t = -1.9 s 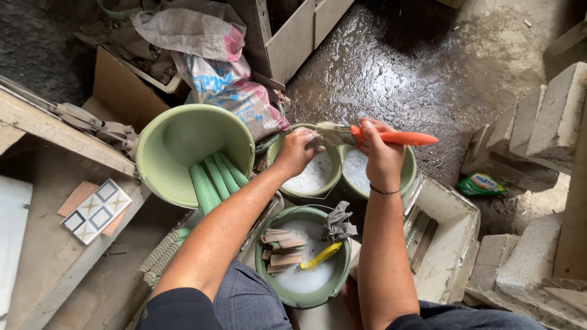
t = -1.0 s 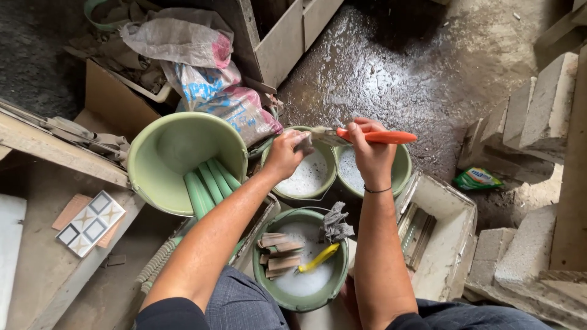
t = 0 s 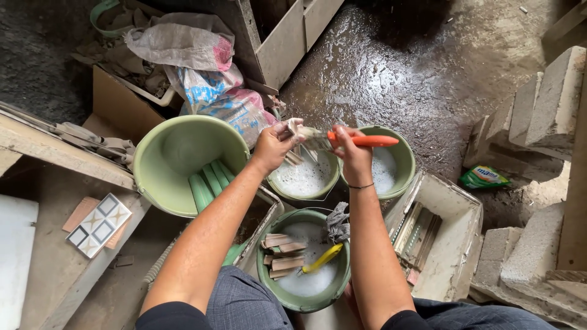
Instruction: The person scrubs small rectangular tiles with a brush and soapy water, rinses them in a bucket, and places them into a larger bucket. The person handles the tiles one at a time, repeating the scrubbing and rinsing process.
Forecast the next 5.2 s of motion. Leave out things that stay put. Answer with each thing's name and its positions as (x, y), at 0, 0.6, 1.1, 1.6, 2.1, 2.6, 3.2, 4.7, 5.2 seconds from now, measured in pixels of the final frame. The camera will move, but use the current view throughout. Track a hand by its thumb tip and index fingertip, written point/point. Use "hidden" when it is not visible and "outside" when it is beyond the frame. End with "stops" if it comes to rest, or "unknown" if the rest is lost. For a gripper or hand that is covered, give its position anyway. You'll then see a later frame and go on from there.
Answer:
orange-handled paintbrush: (347, 140) (337, 156) (347, 151) (347, 146) (352, 147) (346, 143) (352, 149) (354, 144) (344, 144)
narrow tile strip, tan back: (301, 137) (294, 130) (312, 142) (311, 142) (306, 136) stops
left hand: (306, 140)/(302, 121) (276, 120)/(276, 109) (293, 146)/(295, 130) (303, 152)/(303, 149) (301, 146)/(298, 149) (302, 145)/(301, 148) (304, 145)/(301, 147) (311, 144)/(310, 139) (308, 141)/(304, 145)
right hand: (336, 127)/(335, 136) (332, 145)/(331, 141) (335, 145)/(337, 141) (333, 138)/(334, 141) (343, 134)/(344, 136) (332, 128)/(334, 130) (341, 134)/(342, 134) (342, 129)/(343, 132) (331, 136)/(333, 139)

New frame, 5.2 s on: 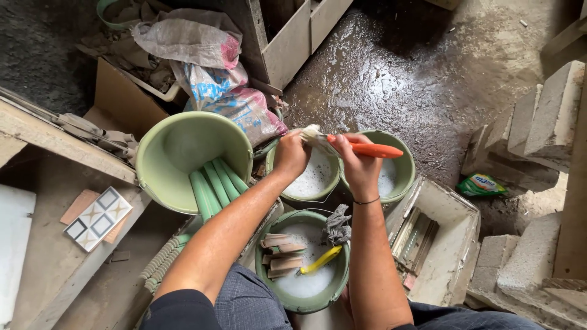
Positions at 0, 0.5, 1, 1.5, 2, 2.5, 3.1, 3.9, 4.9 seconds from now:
orange-handled paintbrush: (349, 145) (364, 153) (374, 157) (371, 158) (358, 161) (331, 156) (315, 161) (346, 141) (339, 154)
narrow tile strip, tan back: (309, 136) (310, 135) (292, 198) (292, 230) (287, 239) stops
narrow green tile strip, tan back: hidden hidden hidden (295, 154) (295, 154) (294, 155) (292, 157) (308, 160) (297, 129)
left hand: (312, 141)/(308, 145) (313, 140)/(306, 142) (293, 178)/(300, 164) (292, 233)/(296, 228) (296, 173)/(295, 178) (292, 156)/(291, 159) (291, 168)/(292, 173) (301, 171)/(300, 162) (302, 138)/(303, 140)
right hand: (337, 136)/(338, 140) (353, 139)/(356, 140) (369, 143)/(368, 147) (364, 142)/(364, 148) (351, 149)/(352, 153) (324, 149)/(328, 153) (311, 160)/(315, 162) (342, 135)/(343, 136) (334, 144)/(334, 142)

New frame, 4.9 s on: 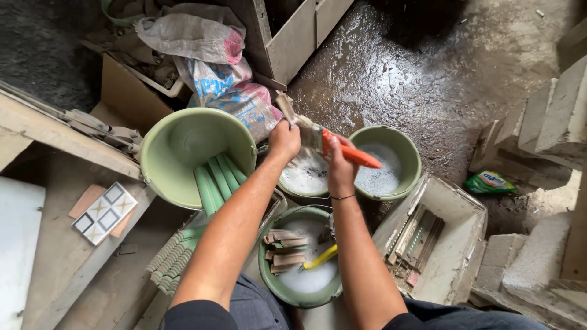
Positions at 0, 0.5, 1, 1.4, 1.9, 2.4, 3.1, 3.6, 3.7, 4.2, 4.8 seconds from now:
orange-handled paintbrush: (336, 145) (325, 153) (327, 160) (326, 158) (317, 154) (322, 158) (321, 156) (324, 158) (325, 160) (331, 138) (323, 146)
narrow green tile strip, tan back: (292, 119) (280, 121) (268, 123) (273, 125) (279, 126) (276, 126) (277, 128) (282, 127) (278, 127) (293, 145) (295, 146)
left hand: (298, 129)/(299, 131) (285, 129)/(286, 133) (272, 130)/(274, 135) (276, 130)/(279, 134) (280, 134)/(282, 138) (276, 132)/(282, 132) (282, 135)/(284, 138) (284, 130)/(294, 128) (279, 129)/(290, 125) (292, 143)/(296, 143) (292, 140)/(297, 132)
right hand: (330, 134)/(330, 133) (319, 144)/(320, 142) (323, 153)/(323, 150) (322, 152)/(323, 150) (310, 148)/(309, 144) (318, 151)/(316, 148) (311, 149)/(311, 146) (316, 151)/(315, 148) (322, 156)/(321, 153) (328, 128)/(326, 125) (318, 139)/(317, 136)

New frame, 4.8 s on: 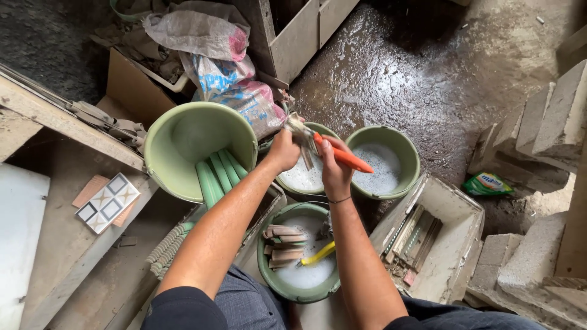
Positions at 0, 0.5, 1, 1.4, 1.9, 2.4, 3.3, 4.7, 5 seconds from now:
orange-handled paintbrush: (328, 146) (330, 151) (332, 155) (329, 148) (332, 156) (334, 152) (333, 162) (345, 147) (341, 145)
narrow green tile strip, tan back: (302, 145) (297, 134) (298, 134) (298, 139) (298, 137) (298, 135) (294, 130) (303, 136) (299, 136)
left hand: (298, 139)/(304, 132) (299, 136)/(305, 126) (299, 139)/(301, 129) (300, 148)/(299, 146) (295, 137)/(298, 134) (295, 139)/(298, 133) (290, 136)/(294, 124) (300, 141)/(301, 138) (299, 143)/(298, 139)
right hand: (324, 138)/(322, 136) (325, 144)/(324, 143) (326, 150)/(325, 148) (325, 139)/(325, 135) (325, 148)/(325, 146) (329, 145)/(328, 142) (330, 159)/(330, 155) (342, 137)/(340, 134) (337, 135)/(336, 132)

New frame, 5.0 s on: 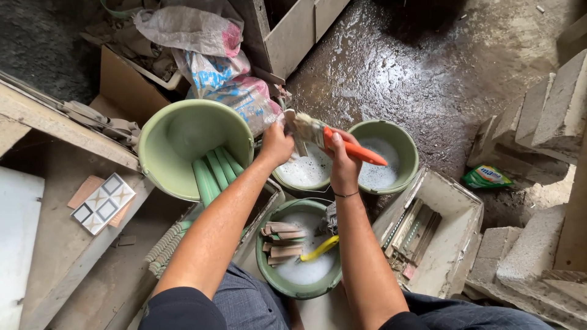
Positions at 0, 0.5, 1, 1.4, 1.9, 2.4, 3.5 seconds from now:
orange-handled paintbrush: (338, 141) (336, 155) (346, 135) (337, 145) (334, 145) (332, 154) (334, 152)
left hand: (296, 139)/(295, 135) (282, 123)/(283, 122) (301, 137)/(301, 126) (295, 138)/(304, 108) (291, 140)/(298, 107) (292, 128)/(301, 111) (288, 134)/(293, 120)
right hand: (333, 131)/(332, 128) (332, 149)/(332, 148) (340, 124)/(339, 121) (333, 138)/(332, 136) (329, 137)/(327, 134) (324, 147)/(325, 146) (330, 146)/(330, 144)

